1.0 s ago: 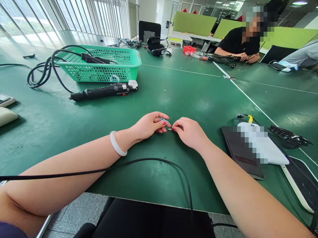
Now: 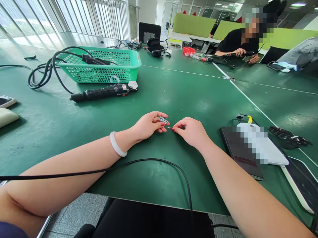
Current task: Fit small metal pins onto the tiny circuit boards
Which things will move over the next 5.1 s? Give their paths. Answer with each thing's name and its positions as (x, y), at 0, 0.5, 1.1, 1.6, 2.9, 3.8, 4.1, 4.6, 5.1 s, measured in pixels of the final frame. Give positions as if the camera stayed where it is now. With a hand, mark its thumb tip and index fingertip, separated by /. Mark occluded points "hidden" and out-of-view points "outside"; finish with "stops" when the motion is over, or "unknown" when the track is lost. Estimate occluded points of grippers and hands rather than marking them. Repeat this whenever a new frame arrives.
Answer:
tiny blue-grey circuit board: (163, 120) (163, 122) (164, 122) (165, 122) (152, 115) (105, 120) (102, 118) (144, 124) (157, 113)
small rectangular metal clip: (170, 128) (167, 123) (167, 122) hidden hidden hidden hidden hidden (177, 143)
left hand: (164, 124)/(167, 118) (165, 125)/(167, 121) (167, 126)/(168, 122) (167, 124)/(167, 120) (157, 117)/(160, 117) (107, 122)/(111, 121) (107, 120)/(110, 114) (150, 126)/(151, 124) (162, 114)/(164, 109)
right hand: (174, 128)/(172, 130) (173, 122)/(171, 125) (171, 123)/(169, 125) (171, 124)/(168, 121) (163, 123)/(163, 120) (177, 119)/(175, 115) (178, 119)/(175, 115) (175, 122)/(171, 119) (176, 130)/(170, 128)

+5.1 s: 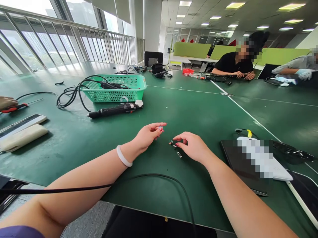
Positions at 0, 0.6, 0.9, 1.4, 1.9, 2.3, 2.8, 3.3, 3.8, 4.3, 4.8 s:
tiny blue-grey circuit board: (160, 128) (163, 134) (164, 134) (166, 137) stops
left hand: (164, 129)/(166, 125) (163, 135)/(168, 130) (165, 140)/(168, 131) (167, 143)/(173, 133) (172, 138)/(174, 137) (172, 140)/(174, 137) (169, 143)/(173, 132) (170, 145)/(174, 133) (168, 140)/(172, 133) (168, 142)/(172, 132) (170, 139)/(172, 134)
right hand: (177, 143)/(173, 141) (172, 143)/(169, 144) (175, 139)/(171, 140) (172, 139)/(170, 137) (170, 142)/(165, 141) (171, 140)/(169, 140) (175, 138)/(173, 141) (172, 136)/(171, 140) (169, 136)/(170, 140) stops

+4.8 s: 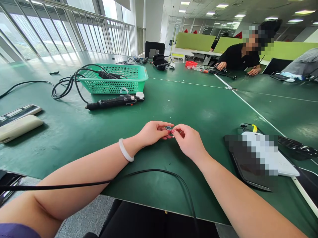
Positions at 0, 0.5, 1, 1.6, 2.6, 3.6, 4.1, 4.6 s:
small silver metal pin: (172, 137) (172, 137) (172, 137) (172, 137) (172, 137) (174, 129) (173, 135) (172, 130)
left hand: (173, 132)/(175, 127) (173, 135)/(176, 126) (172, 136)/(177, 126) (173, 136)/(178, 127) (171, 132)/(172, 128) (173, 135)/(168, 128) stops
right hand: (173, 130)/(172, 134) (175, 132)/(174, 135) (175, 132)/(175, 135) (175, 132)/(176, 136) (180, 138)/(180, 142) (179, 129)/(173, 131) (176, 134)/(174, 138) (176, 130)/(175, 133)

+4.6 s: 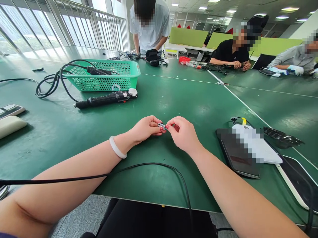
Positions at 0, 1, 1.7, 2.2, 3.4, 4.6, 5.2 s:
tiny blue-grey circuit board: (162, 126) (164, 129) (164, 124) (164, 124) (159, 123) stops
small rectangular metal clip: (176, 143) (176, 143) (176, 143) (176, 143) (173, 141) (163, 137) (163, 128)
small dark metal pin: (172, 138) (172, 138) (166, 125) (165, 125) hidden hidden hidden
left hand: (165, 128)/(162, 124) (165, 128)/(163, 127) (166, 124)/(160, 124) (166, 122)/(159, 123) (162, 126)/(163, 121) (159, 123)/(163, 118) (160, 124)/(164, 118)
right hand: (169, 126)/(168, 129) (173, 130)/(171, 132) (166, 123)/(166, 126) (165, 122)/(165, 124) (177, 140)/(177, 144) (168, 137)/(161, 137) (165, 132)/(164, 136)

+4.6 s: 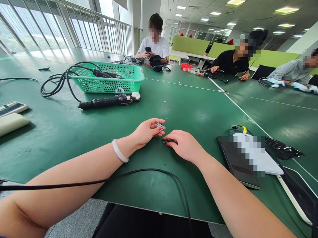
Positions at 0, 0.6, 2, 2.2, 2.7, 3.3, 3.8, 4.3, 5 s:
tiny blue-grey circuit board: (160, 126) (162, 126) (161, 129) (161, 130) (161, 129) (164, 132) stops
small rectangular metal clip: (164, 141) (165, 133) (170, 140) (171, 141) (170, 141) (167, 133) (167, 133) hidden hidden
left hand: (161, 128)/(165, 123) (162, 128)/(166, 122) (164, 132)/(164, 127) (164, 133)/(164, 128) (165, 135)/(167, 126) (168, 137)/(170, 129) (168, 137)/(169, 133) (168, 136)/(168, 127) (166, 135)/(167, 120)
right hand: (169, 142)/(162, 141) (167, 137)/(165, 140) (174, 137)/(172, 142) (173, 137)/(172, 141) (175, 139)/(174, 143) (171, 132)/(168, 136) (172, 132)/(169, 135) (173, 132)/(167, 131) (169, 133)/(166, 129)

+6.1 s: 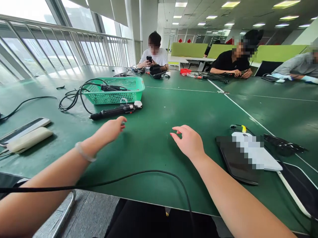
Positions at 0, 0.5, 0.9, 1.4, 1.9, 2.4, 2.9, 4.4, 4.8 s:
tiny blue-grey circuit board: (123, 123) (114, 130) (109, 126) (156, 135) (158, 127) (162, 133) (165, 135) (165, 137) (158, 131)
left hand: (124, 129)/(127, 124) (119, 130)/(117, 131) (115, 128)/(114, 124) (158, 134)/(160, 133) (160, 127)/(162, 124) (163, 139)/(166, 131) (167, 143)/(170, 132) (167, 142)/(172, 134) (161, 133)/(164, 131)
right hand: (173, 134)/(172, 131) (176, 133)/(173, 130) (176, 132)/(173, 131) (176, 133)/(173, 132) (168, 145)/(165, 142) (168, 138)/(167, 136) (169, 135)/(168, 138) (169, 136)/(168, 139) (166, 142)/(165, 142)

